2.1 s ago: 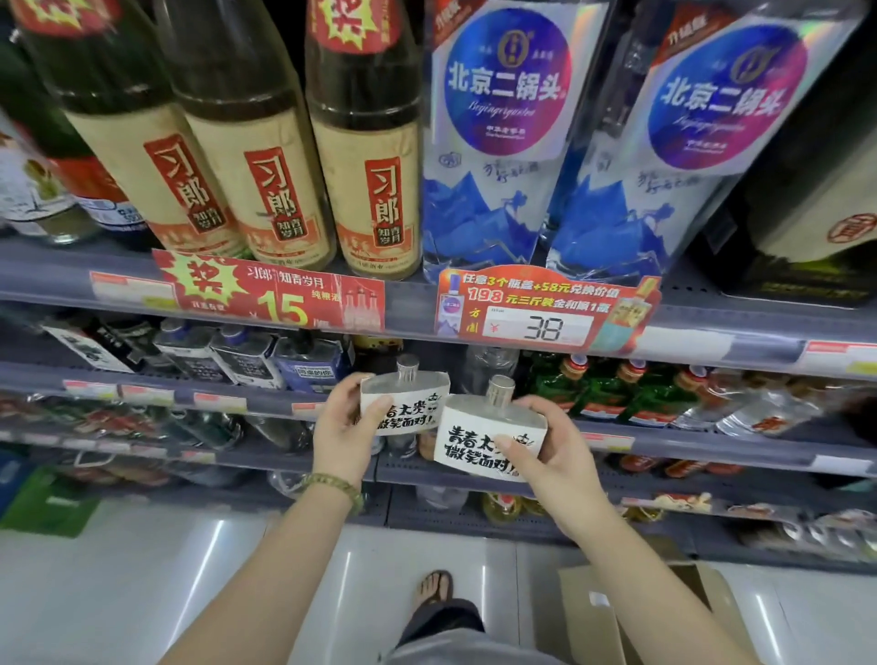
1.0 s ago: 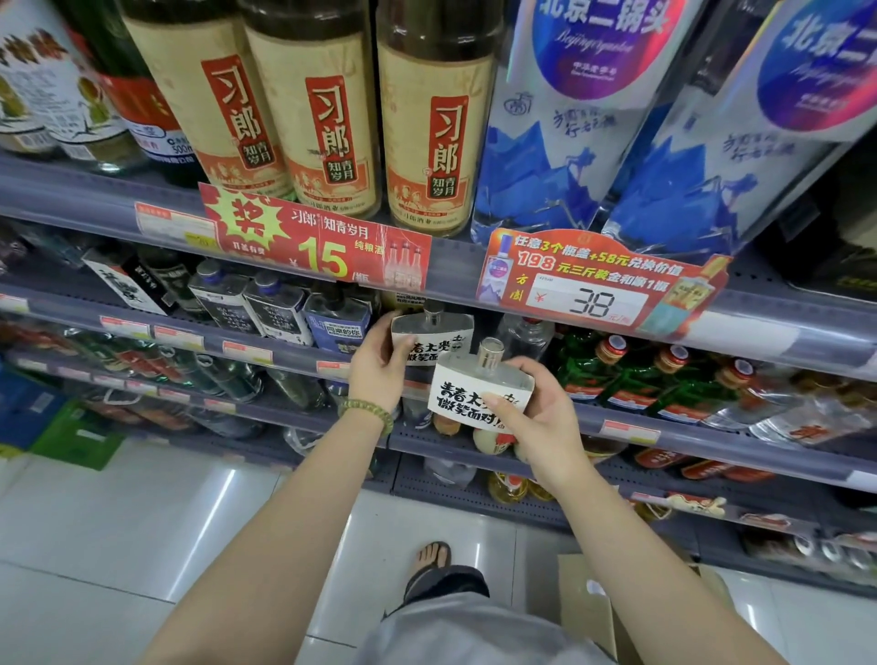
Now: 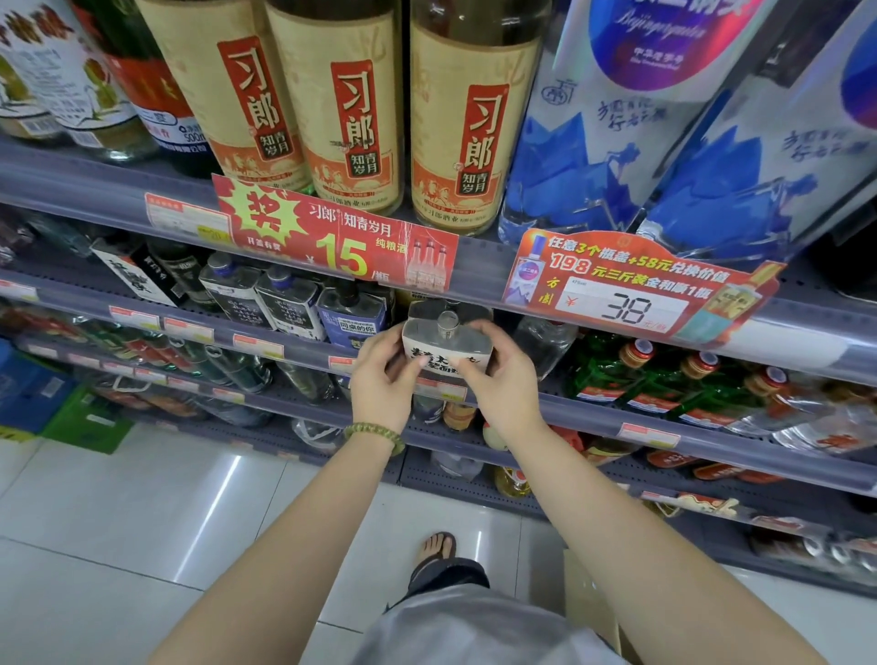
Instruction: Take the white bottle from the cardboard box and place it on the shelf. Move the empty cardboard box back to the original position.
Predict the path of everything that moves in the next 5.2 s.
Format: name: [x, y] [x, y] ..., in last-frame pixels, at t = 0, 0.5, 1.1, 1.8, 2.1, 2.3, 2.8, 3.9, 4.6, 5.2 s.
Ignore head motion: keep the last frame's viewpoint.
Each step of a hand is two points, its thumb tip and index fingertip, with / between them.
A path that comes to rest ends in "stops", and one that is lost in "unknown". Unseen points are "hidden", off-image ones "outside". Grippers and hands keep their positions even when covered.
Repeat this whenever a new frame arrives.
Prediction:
open brown cardboard box: [603, 610] [603, 610] [603, 610] [603, 610] [603, 610] [603, 610] [603, 610] [654, 634] outside outside
left hand: [422, 361]/[411, 323] [423, 356]/[410, 321] [427, 356]/[412, 319] [422, 361]/[405, 331] [527, 427]/[532, 401] [643, 479]/[663, 453] outside [669, 577]/[687, 551] [714, 594]/[759, 582] [821, 626]/[863, 569]
right hand: [458, 361]/[462, 326] [463, 352]/[474, 314] [461, 358]/[493, 328] [476, 369]/[499, 342] [562, 430]/[571, 415] [688, 494]/[689, 487] outside outside outside outside

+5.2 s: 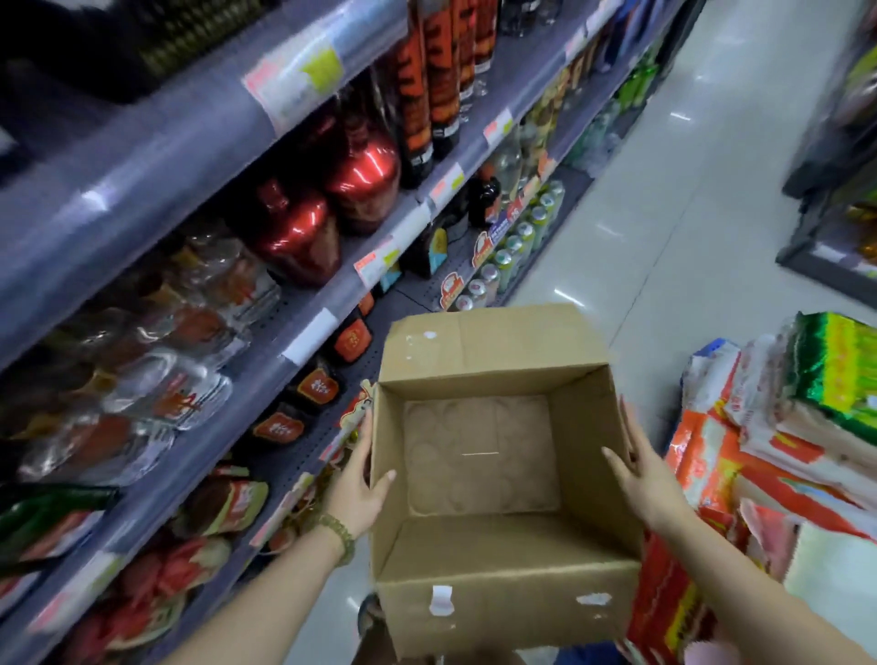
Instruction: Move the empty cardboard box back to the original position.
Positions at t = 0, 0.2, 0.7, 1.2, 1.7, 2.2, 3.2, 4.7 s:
open brown cardboard box: [500, 480] [473, 500] [351, 622] outside outside outside hidden hidden
left hand: [396, 466]/[365, 404] [362, 504]/[319, 445] outside/[159, 652] outside outside unknown
right hand: [603, 451]/[622, 396] [573, 455]/[582, 394] [441, 530]/[426, 470] outside/[211, 635] outside unknown

